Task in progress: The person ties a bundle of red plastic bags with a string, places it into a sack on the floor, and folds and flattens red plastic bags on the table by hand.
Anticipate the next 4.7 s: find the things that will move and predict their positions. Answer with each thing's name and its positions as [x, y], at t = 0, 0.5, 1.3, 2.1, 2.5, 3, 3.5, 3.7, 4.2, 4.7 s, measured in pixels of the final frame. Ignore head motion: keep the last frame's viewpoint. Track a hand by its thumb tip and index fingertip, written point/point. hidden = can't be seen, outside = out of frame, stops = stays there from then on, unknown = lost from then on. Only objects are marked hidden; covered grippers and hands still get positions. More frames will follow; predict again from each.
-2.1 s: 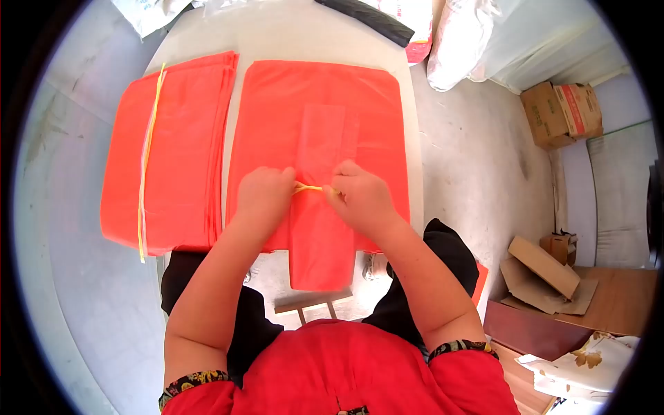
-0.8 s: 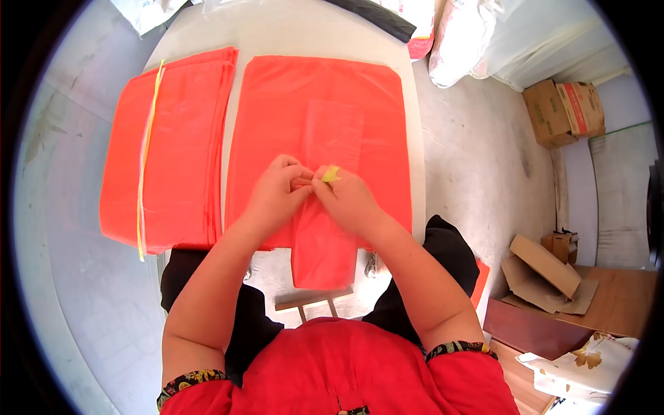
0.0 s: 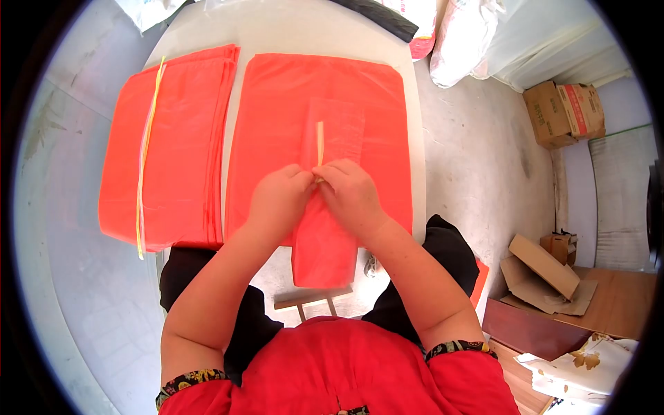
folded bundle of red bags tied with yellow string: [327, 197] [328, 196] [327, 193] [332, 199] [326, 201] [313, 218] [495, 268] [519, 281] [453, 301] [453, 297]
left hand: [310, 186]/[306, 181] [307, 182]/[303, 180] [293, 169]/[289, 162] [297, 199]/[324, 203] [308, 210]/[314, 203] [304, 196]/[308, 192] [307, 190]/[307, 176] [308, 198]/[309, 181] stops
right hand: [323, 182]/[316, 171] [320, 184]/[318, 169] [335, 196]/[333, 177] [344, 205]/[354, 146] [347, 223]/[353, 188] [337, 265]/[361, 218] [527, 300]/[539, 267] [527, 325]/[539, 296] [468, 327]/[470, 320] [464, 320]/[478, 315]

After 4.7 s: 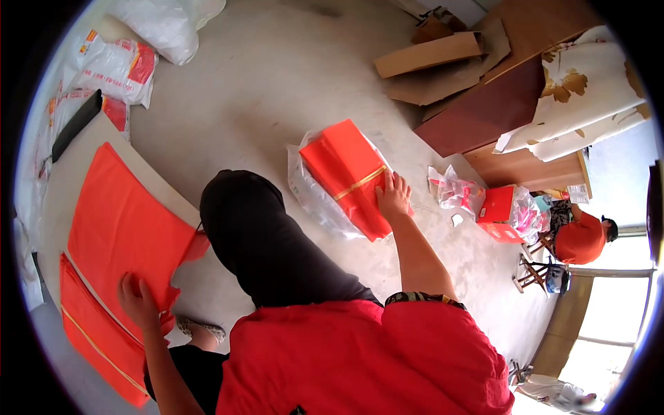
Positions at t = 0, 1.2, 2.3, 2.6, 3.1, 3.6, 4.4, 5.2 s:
folded bundle of red bags tied with yellow string: [361, 174] [367, 175] [377, 186] [398, 213] [380, 222] stops
white plastic sack with stacked red bag bundles: [332, 194] [337, 193] [349, 204] [367, 229] [354, 239] [354, 239] [354, 239] hidden
left hand: [138, 282]/[128, 274] [136, 280]/[128, 274] [137, 281]/[128, 274] [137, 282]/[128, 275] [138, 281]/[128, 274] [140, 283]/[128, 277] [132, 301]/[110, 287] [127, 301]/[107, 289]
right hand: [376, 188]/[386, 169] [374, 229]/[372, 238] [402, 236]/[399, 244] [413, 265]/[409, 269] [405, 279]/[403, 283] [368, 284]/[368, 283] [150, 258]/[133, 232] [145, 255]/[129, 234]

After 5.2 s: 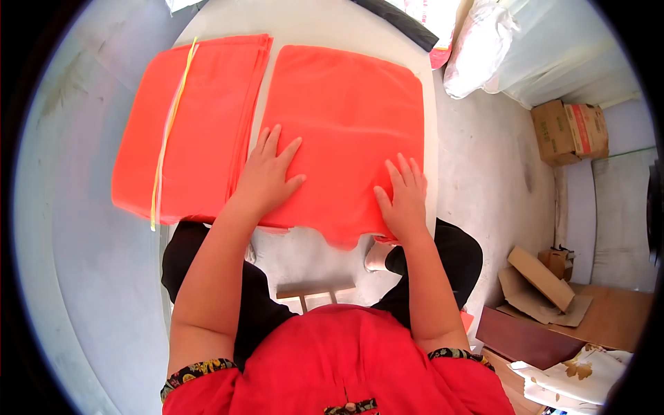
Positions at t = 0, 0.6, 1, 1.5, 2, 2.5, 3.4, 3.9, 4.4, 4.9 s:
flat red plastic bags with handles: [344, 137] [344, 137] [343, 141] [340, 142] [338, 140] [332, 142] [326, 143] stops
left hand: [299, 177]/[296, 138] [291, 180]/[289, 143] [287, 182]/[286, 146] [276, 170]/[269, 141] [259, 158]/[252, 143] [267, 195]/[256, 158] [264, 215]/[273, 183] [264, 207]/[275, 189] [273, 217]/[283, 195] [266, 204]/[274, 175]
right hand: [374, 192]/[385, 163] [358, 225]/[343, 203] [349, 227]/[339, 208] [365, 201]/[360, 196] [381, 193]/[376, 192] [367, 204]/[361, 200] [337, 214]/[342, 177] unknown

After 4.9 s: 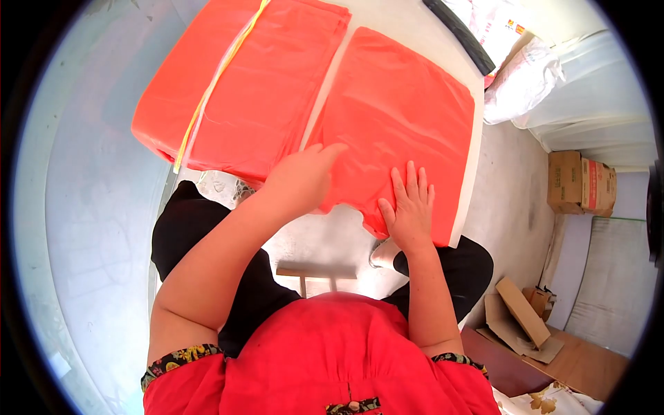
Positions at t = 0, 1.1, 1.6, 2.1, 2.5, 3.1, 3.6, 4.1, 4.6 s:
left hand: [322, 174]/[338, 147] [318, 178]/[331, 147] [308, 208]/[329, 166] [327, 215]/[341, 207] [354, 190]/[350, 196] [406, 183]/[397, 164] [361, 182]/[374, 171] [370, 194]/[386, 182] [367, 197]/[384, 186]

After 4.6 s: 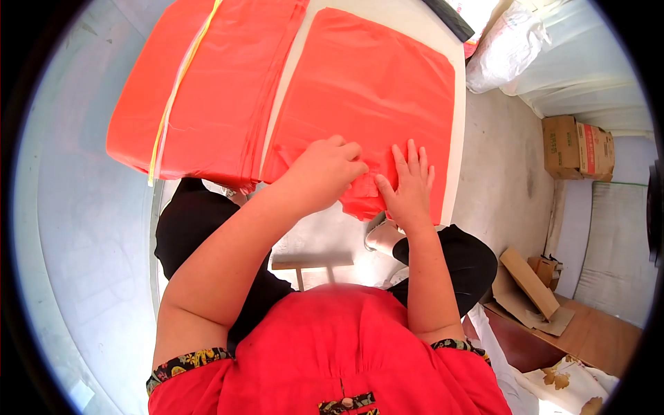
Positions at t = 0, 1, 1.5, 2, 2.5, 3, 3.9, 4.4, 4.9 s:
flat red plastic bags with handles: [363, 110] [366, 111] [366, 111] [367, 114] [373, 119] [371, 122] [366, 120] stops
left hand: [342, 182]/[359, 169] [341, 180]/[359, 170] [341, 179]/[361, 167] [342, 181]/[365, 168] [341, 181]/[364, 169] [343, 183]/[362, 175] [342, 184]/[359, 175] [341, 196]/[357, 177] [353, 187]/[363, 179]
right hand: [378, 177]/[395, 148] [376, 166]/[380, 162] [379, 165]/[382, 161] [376, 186]/[381, 172] [373, 221]/[371, 220] [383, 216]/[381, 218] [394, 206]/[384, 204] [406, 183]/[392, 184] [398, 202]/[404, 176]

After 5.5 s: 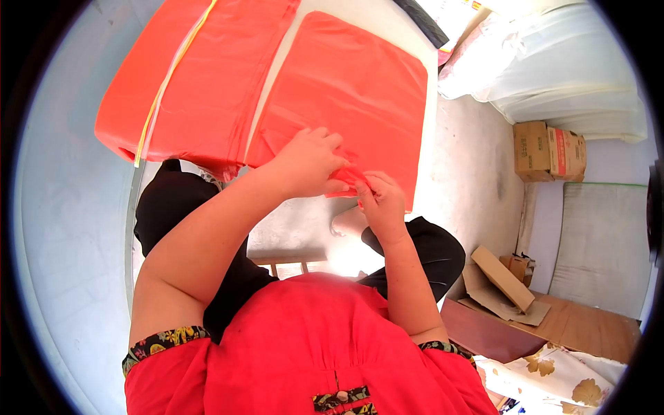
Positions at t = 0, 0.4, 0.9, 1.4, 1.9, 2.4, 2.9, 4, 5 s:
flat red plastic bags with handles: [344, 107] [346, 108] [348, 108] [354, 110] [355, 111] [357, 102] [369, 109] [392, 107] [395, 111]
left hand: [339, 184]/[341, 165] [335, 180]/[338, 167] [331, 162]/[332, 161] [334, 166]/[332, 165] [327, 176]/[344, 168] [375, 174]/[377, 141] [384, 149]/[380, 145] [392, 135]/[396, 140] [393, 135]/[395, 141]
right hand: [358, 182]/[359, 184] [370, 177]/[361, 180] [364, 195]/[367, 190] [392, 191]/[395, 168] [433, 204]/[426, 191] [399, 155]/[398, 143] [482, 317]/[468, 307] [417, 143]/[413, 144] [434, 143]/[433, 152]

